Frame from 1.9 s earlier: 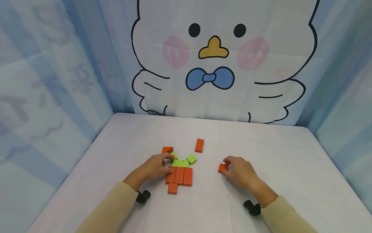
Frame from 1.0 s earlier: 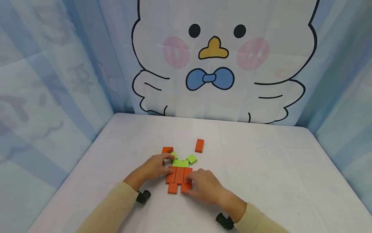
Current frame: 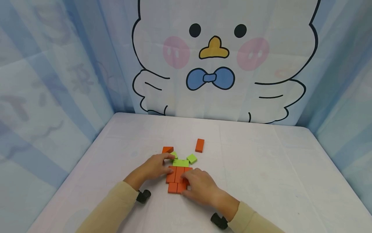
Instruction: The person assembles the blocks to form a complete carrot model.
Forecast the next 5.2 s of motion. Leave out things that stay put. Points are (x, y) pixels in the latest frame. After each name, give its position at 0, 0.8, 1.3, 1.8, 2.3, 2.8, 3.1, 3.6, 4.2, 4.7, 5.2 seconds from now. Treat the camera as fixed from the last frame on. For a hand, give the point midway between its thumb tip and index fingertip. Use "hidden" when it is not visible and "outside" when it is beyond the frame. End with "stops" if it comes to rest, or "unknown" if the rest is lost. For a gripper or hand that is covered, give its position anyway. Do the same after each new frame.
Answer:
orange rectangular block: (200, 145) (200, 145) (200, 145) (202, 146) (199, 145) (198, 147) (199, 148) (196, 158) (185, 185) (177, 195) (175, 198)
right hand: (183, 184) (199, 153) (200, 151) (205, 149) (200, 146) (202, 145) (202, 146) (199, 157) (188, 183) (181, 193) (179, 196)

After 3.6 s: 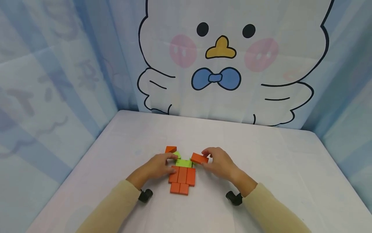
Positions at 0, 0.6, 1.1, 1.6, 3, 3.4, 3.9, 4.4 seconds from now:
orange rectangular block: (199, 159) (188, 185) (180, 196) (178, 199) stops
left hand: (180, 164) (180, 164) (180, 165) (179, 165) (180, 165) (179, 164) (179, 162) (174, 149)
right hand: (203, 158) (192, 184) (184, 194) (182, 197) (187, 186) (194, 167) stops

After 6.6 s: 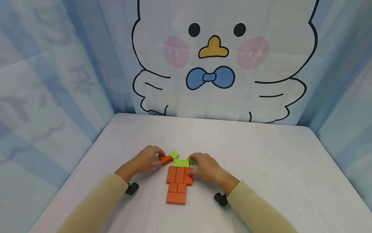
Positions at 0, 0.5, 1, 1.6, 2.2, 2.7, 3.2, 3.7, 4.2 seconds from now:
orange triangular block: (166, 159) (160, 166) (166, 189) (175, 207) stops
left hand: (166, 159) (160, 166) (166, 188) (175, 205) (177, 207) (171, 199) stops

